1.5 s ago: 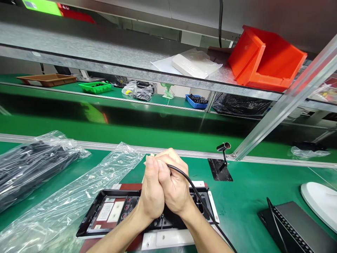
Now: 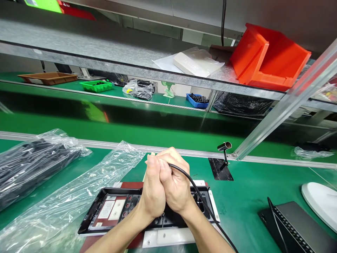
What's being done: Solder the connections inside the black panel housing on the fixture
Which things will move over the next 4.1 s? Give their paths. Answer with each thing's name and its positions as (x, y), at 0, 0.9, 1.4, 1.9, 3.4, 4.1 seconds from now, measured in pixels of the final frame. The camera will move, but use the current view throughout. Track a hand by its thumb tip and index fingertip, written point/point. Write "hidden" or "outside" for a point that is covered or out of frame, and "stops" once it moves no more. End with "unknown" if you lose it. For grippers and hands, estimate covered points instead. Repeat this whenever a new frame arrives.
left hand: (152, 158)/(181, 167) (153, 157)/(183, 168) (152, 157)/(182, 168) (152, 159)/(180, 170) (152, 160)/(176, 173) (153, 160)/(171, 175)

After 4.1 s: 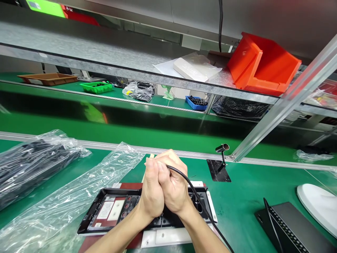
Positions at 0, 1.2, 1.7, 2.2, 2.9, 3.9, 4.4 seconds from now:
left hand: (152, 161)/(169, 175) (151, 156)/(173, 175) (155, 157)/(174, 171) (153, 157)/(169, 169) stops

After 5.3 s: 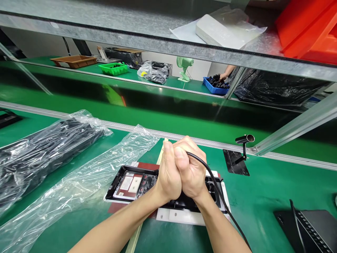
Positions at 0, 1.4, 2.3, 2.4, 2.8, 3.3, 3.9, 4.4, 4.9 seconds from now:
yellow-handled soldering iron: (186, 154) (187, 154) (186, 155) (187, 156) (187, 154) (180, 167) stops
left hand: (173, 146)/(189, 159) (173, 145)/(185, 159) (174, 144)/(196, 163) (175, 145)/(199, 163) (171, 145)/(191, 161) (161, 176)/(154, 185) (164, 188)/(160, 186) stops
right hand: (175, 150)/(172, 162) (175, 151)/(173, 162) (175, 151)/(171, 162) (175, 151)/(170, 162) (179, 147)/(162, 148) (190, 147)/(181, 165) (197, 143)/(183, 162) stops

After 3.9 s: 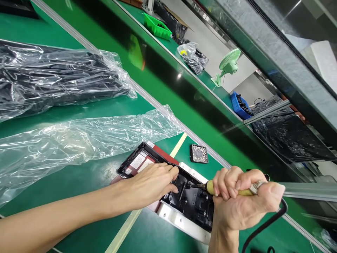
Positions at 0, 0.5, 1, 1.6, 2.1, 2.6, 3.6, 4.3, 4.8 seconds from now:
right hand: (271, 180)/(240, 190) (275, 183)/(241, 192) (277, 184)/(240, 192) (274, 185)/(240, 192) (271, 183)/(239, 193) (270, 184)/(239, 194) (270, 186)/(239, 196) (270, 185)/(239, 196) (264, 182)/(239, 194)

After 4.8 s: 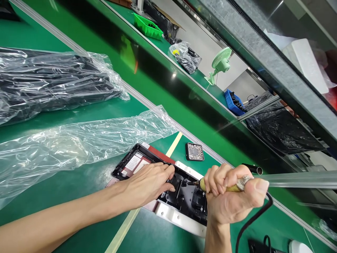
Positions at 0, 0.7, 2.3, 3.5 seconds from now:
yellow-handled soldering iron: (223, 186) (222, 185) (271, 208) (277, 178)
right hand: (252, 174)/(229, 187) (250, 174)/(228, 186) outside/(290, 223) (277, 184)/(260, 181)

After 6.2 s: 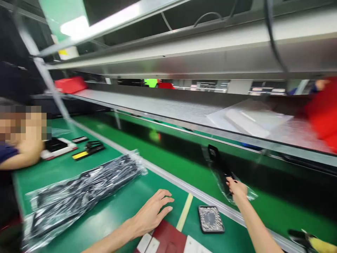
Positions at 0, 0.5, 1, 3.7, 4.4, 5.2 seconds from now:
black panel housing: (87, 200) (90, 195) outside outside outside outside
clear plastic sleeve: (87, 202) (91, 198) outside hidden (127, 212) (127, 212)
left hand: (170, 208)/(175, 203) (98, 195)/(106, 188) outside unknown

